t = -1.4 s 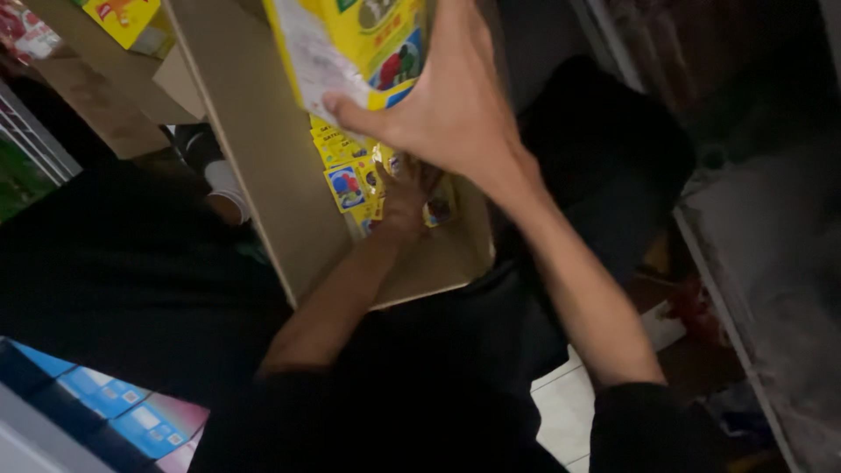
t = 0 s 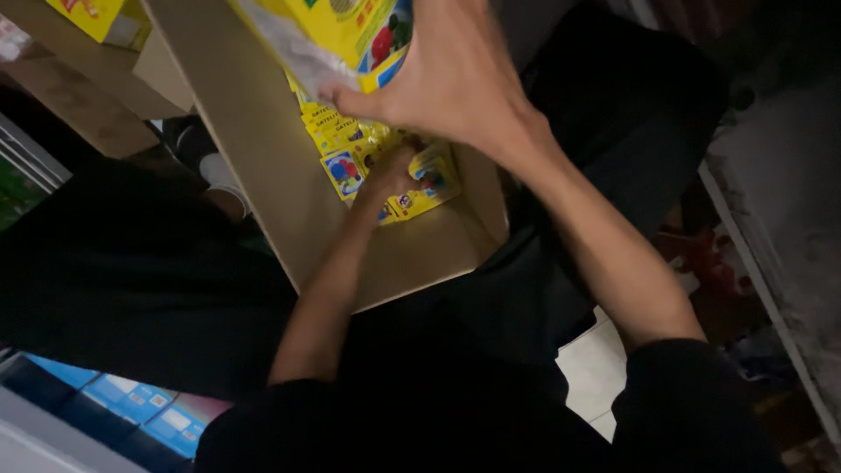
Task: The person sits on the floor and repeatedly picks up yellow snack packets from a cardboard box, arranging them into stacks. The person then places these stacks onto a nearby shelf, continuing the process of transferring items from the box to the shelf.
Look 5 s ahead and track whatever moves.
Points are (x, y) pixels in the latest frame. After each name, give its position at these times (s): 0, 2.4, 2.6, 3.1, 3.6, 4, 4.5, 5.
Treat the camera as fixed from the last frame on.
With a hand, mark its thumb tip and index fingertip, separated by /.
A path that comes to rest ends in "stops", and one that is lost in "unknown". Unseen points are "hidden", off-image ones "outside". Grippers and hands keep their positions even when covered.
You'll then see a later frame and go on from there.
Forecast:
yellow display carton of snack packets: (335, 42) (436, 79) (458, 78) (515, 32) (451, 76) (446, 76) (499, 62) (498, 62)
yellow snack packet: (423, 183) (423, 183) (423, 183) (423, 183) (410, 164) (401, 152) (204, 88) (212, 227)
left hand: (424, 186)/(417, 143) (410, 168)/(414, 144) (419, 173)/(423, 162) (332, 94)/(330, 49) (409, 167)/(425, 140) (426, 160)/(428, 138) (333, 61)/(319, 18) (331, 82)/(314, 80)
right hand: (347, 99)/outside (424, 137)/outside (454, 141)/outside (508, 91)/outside (433, 136)/outside (428, 137)/outside (472, 128)/outside (482, 129)/(556, 8)

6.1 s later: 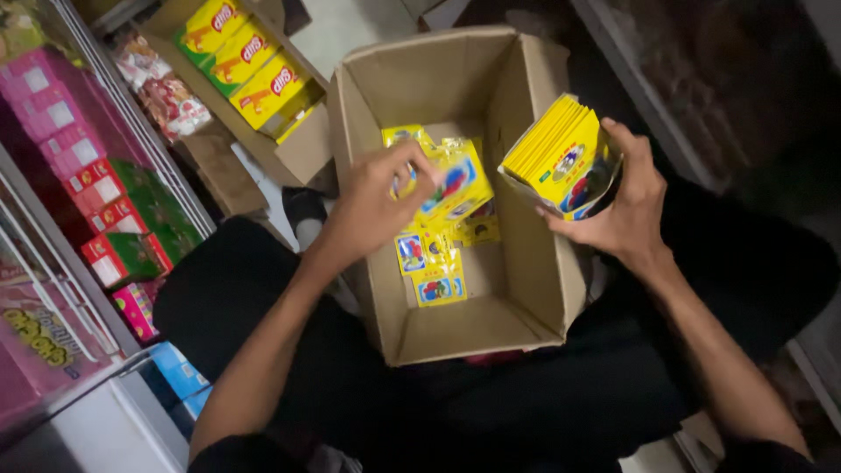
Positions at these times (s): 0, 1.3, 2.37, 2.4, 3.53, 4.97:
yellow display carton of snack packets: (562, 158) (543, 199) (630, 245) (626, 256) (591, 232) hidden
yellow snack packet: (452, 184) (737, 110) hidden hidden hidden hidden
left hand: (436, 177)/(425, 174) (535, 199)/(515, 125) (565, 272)/(600, 202) (570, 280)/(607, 209) (567, 276)/(554, 184) unknown
right hand: (545, 205)/(608, 123) (516, 232)/(576, 143) (583, 265)/(676, 239) (589, 269)/(672, 246) (557, 318)/(645, 247) (483, 205)/(487, 188)

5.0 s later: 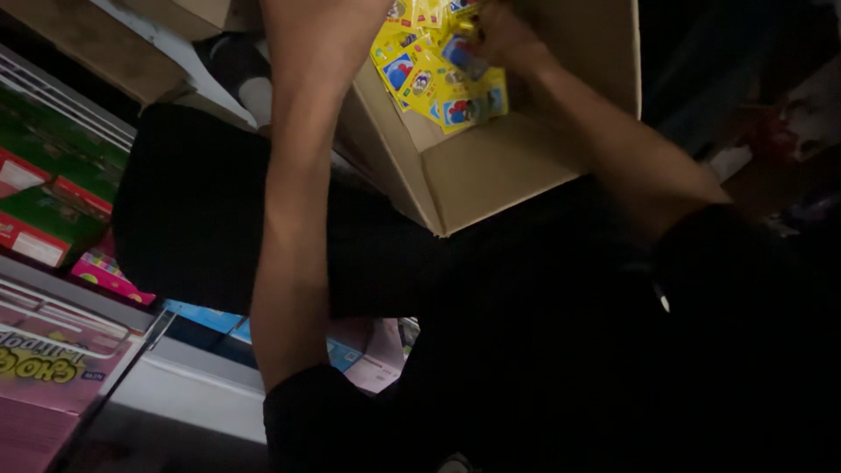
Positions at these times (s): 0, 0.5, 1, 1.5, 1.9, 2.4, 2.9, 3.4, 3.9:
right hand: (461, 47)/(461, 21) (459, 32)/outside (443, 92)/(470, 39) (460, 123)/(483, 63) (453, 152)/(476, 87) (453, 120)/(465, 72) (508, 210)/(480, 207) (428, 114)/(411, 102) (414, 118)/(403, 116)

